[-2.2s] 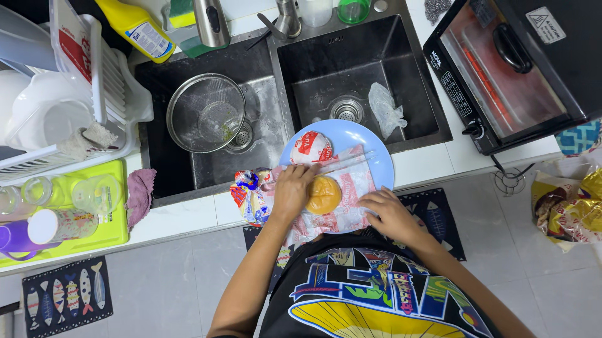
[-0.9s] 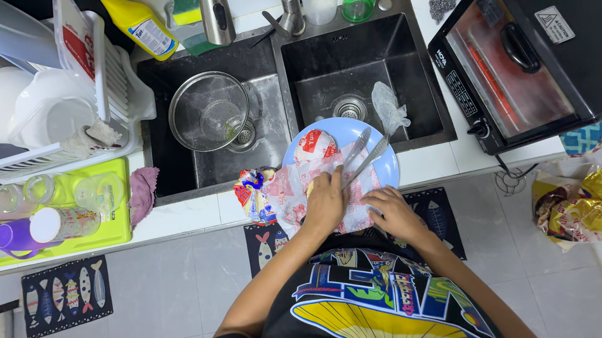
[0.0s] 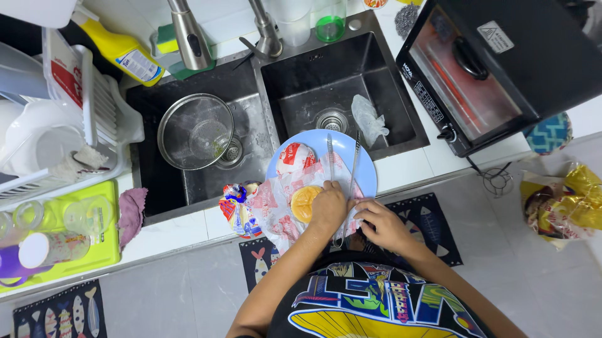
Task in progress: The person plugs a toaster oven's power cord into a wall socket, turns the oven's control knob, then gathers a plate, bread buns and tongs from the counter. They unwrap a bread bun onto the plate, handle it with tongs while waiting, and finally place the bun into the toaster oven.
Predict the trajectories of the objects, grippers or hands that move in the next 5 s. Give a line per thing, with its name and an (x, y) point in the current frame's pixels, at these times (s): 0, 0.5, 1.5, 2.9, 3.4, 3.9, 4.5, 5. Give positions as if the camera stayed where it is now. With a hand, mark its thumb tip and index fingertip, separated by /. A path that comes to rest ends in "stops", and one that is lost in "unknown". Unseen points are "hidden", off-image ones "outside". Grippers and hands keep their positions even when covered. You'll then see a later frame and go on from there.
metal tongs: (342, 183) (337, 188) (337, 188) (308, 177) (291, 178) (290, 191) (294, 184) (300, 180)
red and white paper wrapper: (301, 207) (301, 207) (272, 219) (282, 210) stops
left hand: (356, 203)/(334, 190) (344, 198)/(330, 187) (243, 217)/(243, 213) (307, 219)/(305, 199) (271, 216)/(269, 191) (267, 222)/(264, 195) (271, 206)/(269, 185) (275, 203)/(274, 180)
right hand: (363, 225)/(358, 220) (365, 228)/(359, 221) (338, 222)/(335, 216) (312, 225)/(309, 200) (312, 232)/(302, 213) (330, 229)/(323, 217) (336, 226)/(329, 216) (336, 226)/(330, 216)

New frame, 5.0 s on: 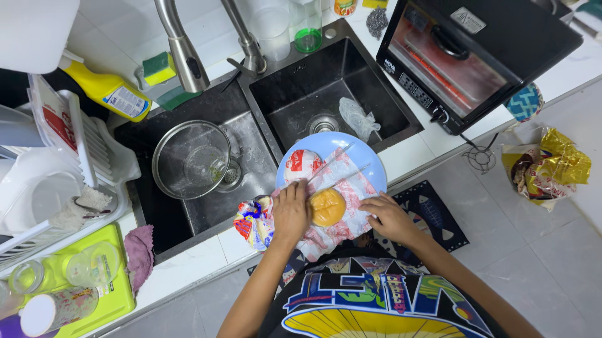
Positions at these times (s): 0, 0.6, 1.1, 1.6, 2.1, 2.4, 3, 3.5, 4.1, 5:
left hand: (308, 203)/(305, 180) (359, 234)/(364, 228) (355, 235)/(363, 226) (355, 231)/(362, 225) (357, 233)/(364, 226) (357, 234)/(364, 225) (356, 234)/(363, 224) (357, 233)/(364, 224) (358, 233)/(366, 224) (286, 184)/(283, 175)
right hand: (369, 219)/(361, 210) (370, 220)/(362, 211) (370, 218)/(362, 210) (370, 219)/(365, 209) (374, 220)/(368, 210) (374, 220)/(368, 210) (374, 220)/(367, 210) (375, 219)/(368, 210) (375, 220)/(369, 211) (385, 194)/(383, 190)

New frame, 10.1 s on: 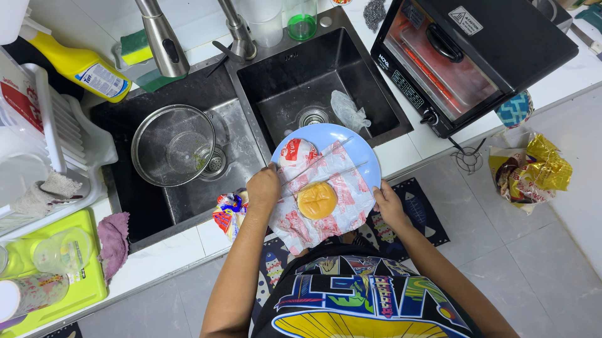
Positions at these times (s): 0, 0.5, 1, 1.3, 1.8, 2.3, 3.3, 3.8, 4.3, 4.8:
right hand: (374, 188)/(368, 185) (373, 188)/(368, 184) (373, 188)/(368, 185) (373, 189)/(368, 185) (373, 189)/(367, 187) (373, 189)/(367, 188) (373, 189)/(369, 185) (373, 190)/(381, 168) stops

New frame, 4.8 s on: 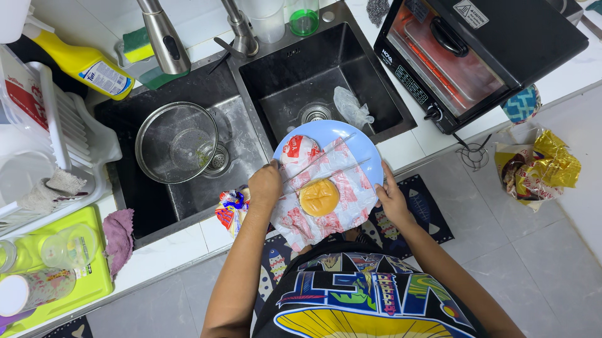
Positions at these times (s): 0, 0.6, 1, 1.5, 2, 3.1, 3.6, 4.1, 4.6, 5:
metal tongs: (318, 169) (317, 168) (317, 166) (317, 163) (313, 166) (313, 167) (315, 166) (322, 163) (322, 156) (298, 154)
left hand: (273, 170)/(274, 167) (272, 170)/(273, 166) (272, 172)/(272, 166) (274, 173)/(272, 167) (272, 173)/(269, 167) (272, 173)/(269, 168) (277, 173)/(272, 165) (299, 187)/(293, 171) (298, 188)/(291, 173) (294, 195)/(290, 185)
right hand: (376, 187)/(384, 162) (376, 186)/(383, 162) (375, 178)/(378, 154) (378, 177)/(369, 166) (377, 178)/(366, 166) (376, 178)/(365, 167) (377, 179)/(365, 169) (375, 177)/(366, 170) (365, 183)/(366, 175) (365, 182)/(366, 177)

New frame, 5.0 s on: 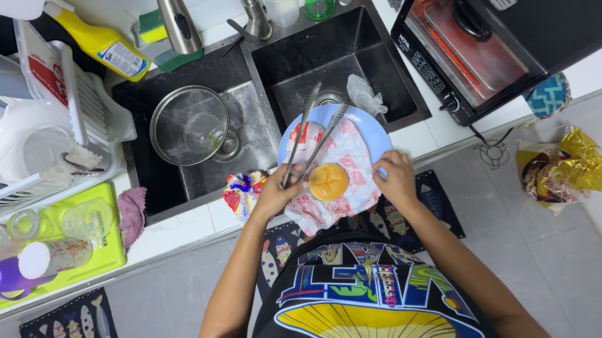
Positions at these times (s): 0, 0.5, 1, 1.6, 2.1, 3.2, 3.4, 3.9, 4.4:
metal tongs: (309, 144) (300, 154) (287, 154) (314, 169) (309, 174) (284, 182) stops
golden bread bun: (328, 182) (328, 182) (338, 181) (338, 183) (337, 181) (343, 183) stops
left hand: (302, 184)/(300, 175) (288, 188)/(297, 178) (279, 190)/(287, 179) (292, 199)/(292, 181) (287, 199)/(290, 182) (262, 211)/(260, 197) (261, 213)/(260, 202) stops
right hand: (376, 175)/(377, 170) (382, 163)/(381, 162) (362, 183)/(363, 177) (351, 187)/(361, 168) (361, 175)/(362, 165) (356, 182)/(363, 160) (357, 179)/(363, 161) (358, 180)/(364, 163) (358, 183)/(361, 167)

